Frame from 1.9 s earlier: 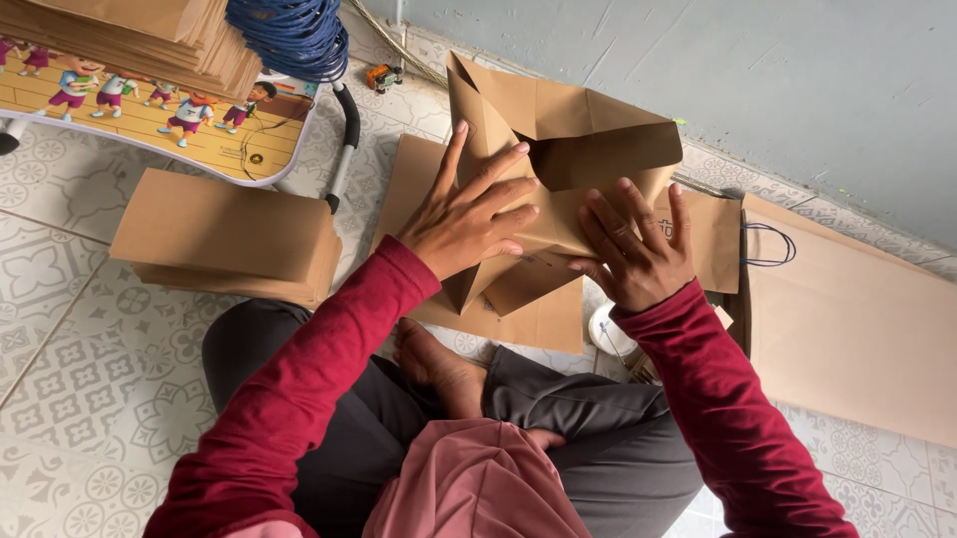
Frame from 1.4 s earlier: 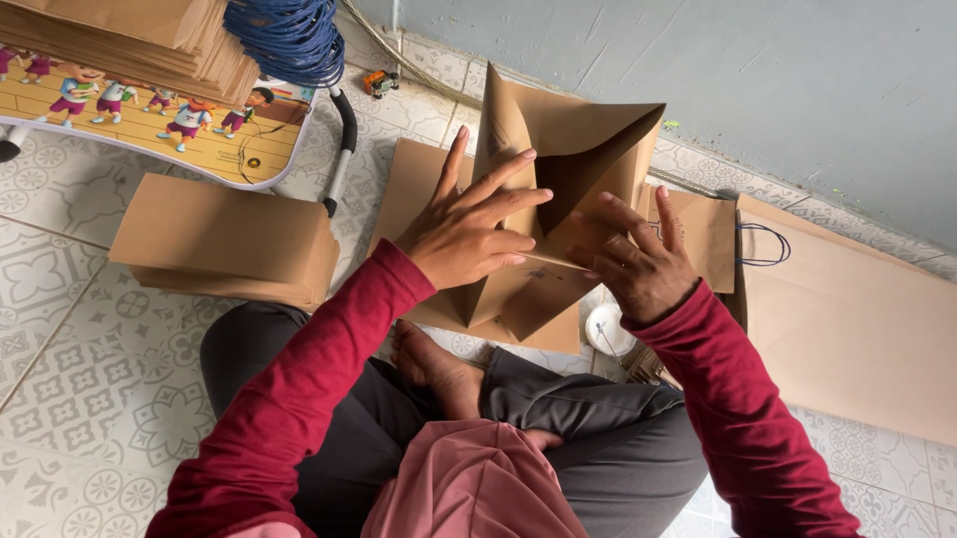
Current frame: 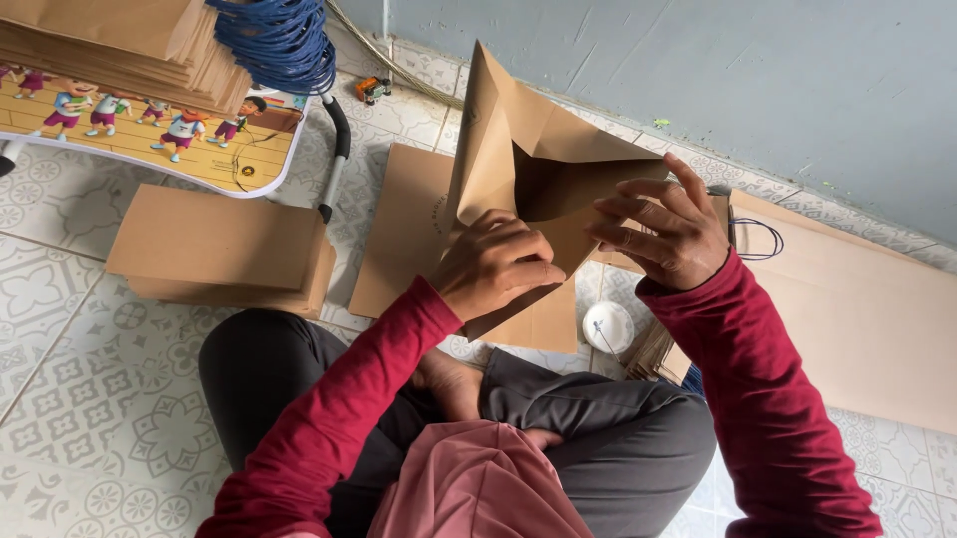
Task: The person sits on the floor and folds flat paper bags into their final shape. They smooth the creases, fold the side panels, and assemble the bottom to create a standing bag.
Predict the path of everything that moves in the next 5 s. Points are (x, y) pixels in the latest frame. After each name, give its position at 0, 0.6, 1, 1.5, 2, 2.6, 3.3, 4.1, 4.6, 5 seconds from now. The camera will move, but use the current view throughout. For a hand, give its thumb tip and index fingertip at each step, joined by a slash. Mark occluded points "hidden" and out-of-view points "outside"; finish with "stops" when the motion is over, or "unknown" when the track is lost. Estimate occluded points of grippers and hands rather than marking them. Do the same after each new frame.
brown paper bag with logo and unglued bottom flaps: (535, 187) (526, 180) (543, 175) (561, 222) (564, 275) (569, 200) (555, 127) (499, 224) (500, 223) (490, 226)
left hand: (549, 269)/(550, 276) (577, 279)/(570, 250) (536, 235)/(538, 192) (495, 177)/(483, 204) (558, 184)/(559, 185) (500, 145)/(503, 159) (458, 170)/(465, 162) (449, 317)/(435, 307) (450, 265)/(442, 221) (429, 265)/(448, 233)
right hand: (597, 247)/(591, 227) (583, 257)/(584, 247) (640, 230)/(629, 225) (640, 192)/(643, 155) (585, 162)/(592, 172) (647, 137)/(659, 103) (564, 204)/(573, 169) (550, 268)/(535, 260) (540, 289)/(562, 238) (532, 290)/(542, 251)

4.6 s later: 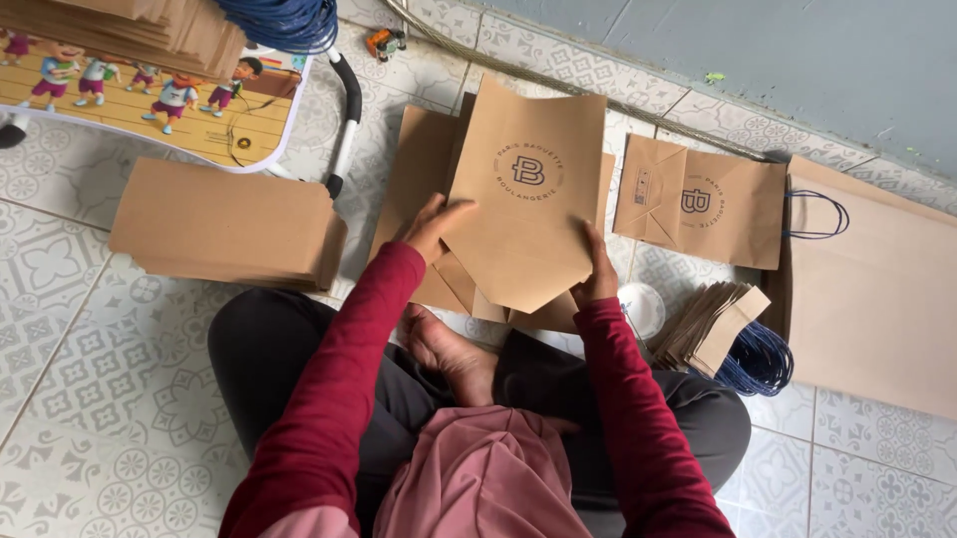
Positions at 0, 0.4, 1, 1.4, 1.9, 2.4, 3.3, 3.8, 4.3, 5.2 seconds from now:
left hand: (468, 246)/(460, 198) (447, 245)/(467, 211) (451, 237)/(461, 218) (467, 235)/(467, 225) (464, 234)/(441, 217) (464, 244)/(460, 245) (461, 250)/(468, 241) (448, 239)/(440, 241) (460, 231)/(456, 201) (497, 231)/(491, 200)
right hand: (565, 274)/(592, 220) (556, 273)/(569, 231) (546, 258)/(558, 227) (547, 257)/(557, 236) (557, 249)/(573, 228) (559, 255)/(576, 237) (541, 264)/(545, 253) (548, 260)/(560, 249) (552, 254)/(578, 225) (512, 244)/(523, 213)

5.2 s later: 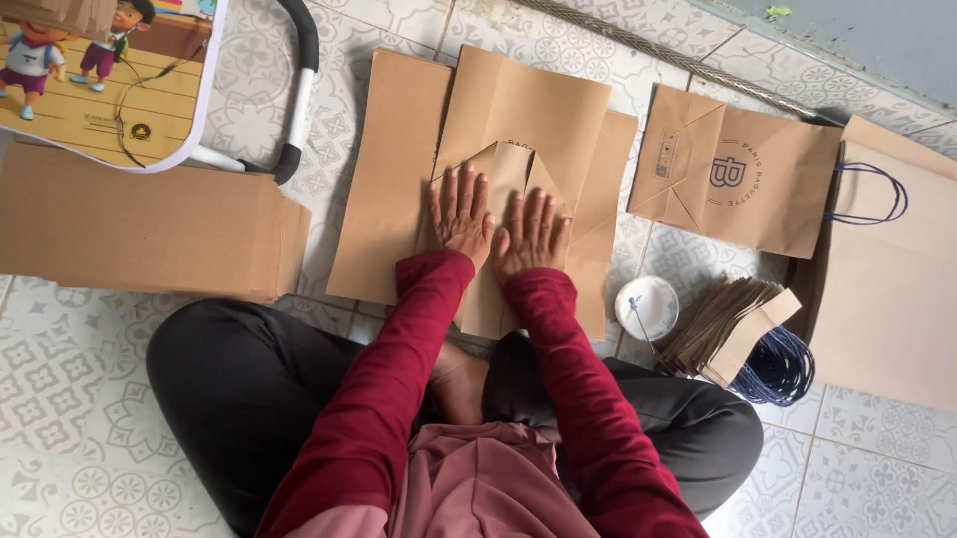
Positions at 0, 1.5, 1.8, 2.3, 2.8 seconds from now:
brown paper bag with logo and unglued bottom flaps: (511, 188) (511, 198) (514, 203) (498, 203) (498, 203)
left hand: (490, 215)/(482, 177) (463, 274)/(440, 228) (467, 289)/(442, 242) (431, 234)/(417, 208) outside
right hand: (506, 231)/(521, 193) (504, 285)/(543, 250) (479, 301)/(513, 262) (520, 253)/(521, 235) (185, 283)/(178, 204)

